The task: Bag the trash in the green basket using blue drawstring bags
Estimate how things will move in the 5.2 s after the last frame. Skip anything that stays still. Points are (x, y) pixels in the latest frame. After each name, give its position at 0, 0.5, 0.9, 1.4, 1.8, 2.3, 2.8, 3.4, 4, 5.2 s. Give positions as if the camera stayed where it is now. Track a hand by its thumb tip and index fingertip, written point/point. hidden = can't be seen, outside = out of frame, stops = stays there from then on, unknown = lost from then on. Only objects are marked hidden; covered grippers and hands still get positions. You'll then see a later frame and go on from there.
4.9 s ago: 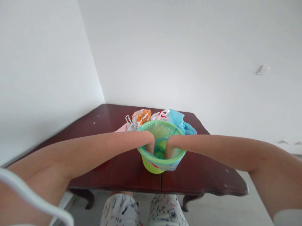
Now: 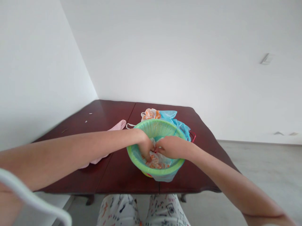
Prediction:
blue drawstring bag: (158, 144) (158, 144) (157, 146) (159, 146) (163, 144) (163, 144) (159, 145) (159, 139) (156, 130) (160, 135)
white plastic bag with red and orange print: (158, 159) (157, 152) (157, 152) (157, 152) (157, 152) (157, 152) (157, 152) (157, 152) (157, 152) hidden
right hand: (159, 150)/(159, 154) (186, 165)/(187, 159) (178, 167)/(174, 168) (180, 160)/(177, 161) (172, 163)/(165, 163) (181, 158)/(176, 157) (186, 150)/(185, 152) (178, 121)/(179, 124) (170, 108)/(173, 111) (188, 119)/(180, 120)

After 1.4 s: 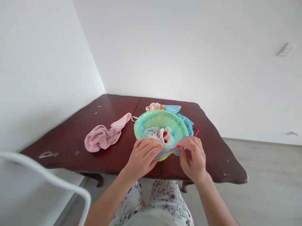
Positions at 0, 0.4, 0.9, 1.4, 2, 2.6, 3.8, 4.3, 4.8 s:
blue drawstring bag: (161, 133) (165, 131) (165, 131) (162, 133) (162, 129) (159, 122) (162, 125) (164, 124) (164, 122)
left hand: (160, 154)/(163, 151) (158, 153)/(167, 152) (158, 146)/(160, 148) (139, 134)/(140, 136) (141, 123)/(141, 122) (139, 102)/(136, 109) (142, 118)/(149, 115) (145, 110)/(147, 109) (146, 104)/(147, 103)
right hand: (180, 147)/(177, 147) (172, 148)/(167, 148) (182, 145)/(177, 144) (187, 139)/(185, 141) (181, 113)/(181, 115) (174, 101)/(177, 105) (189, 110)/(182, 112) (199, 105)/(187, 107) (195, 107)/(190, 109)

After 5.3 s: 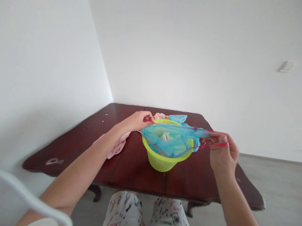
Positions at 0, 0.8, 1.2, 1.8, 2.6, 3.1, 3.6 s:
left hand: (155, 124)/(152, 122) (148, 95)/(163, 109) (145, 102)/(143, 107) (170, 93)/(170, 83) (182, 95)/(179, 110) (179, 104)/(176, 113) (179, 135)/(204, 121)
right hand: (222, 134)/(212, 135) (230, 120)/(212, 115) (235, 112)/(238, 104) (196, 95)/(191, 91) (181, 106)/(187, 117) (192, 116)/(183, 115) (178, 116)/(174, 125)

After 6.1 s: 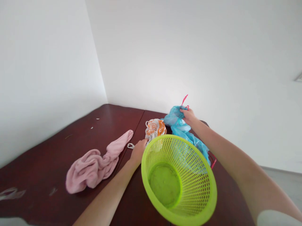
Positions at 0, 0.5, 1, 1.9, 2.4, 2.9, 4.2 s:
blue drawstring bag: (176, 117) (176, 126) stops
blue drawstring bag: (193, 142) (193, 142) (211, 172) hidden (184, 184) (166, 165) (174, 179)
right hand: (177, 108)/(180, 107) (192, 142)/(199, 127) (225, 176)/(227, 180) unknown

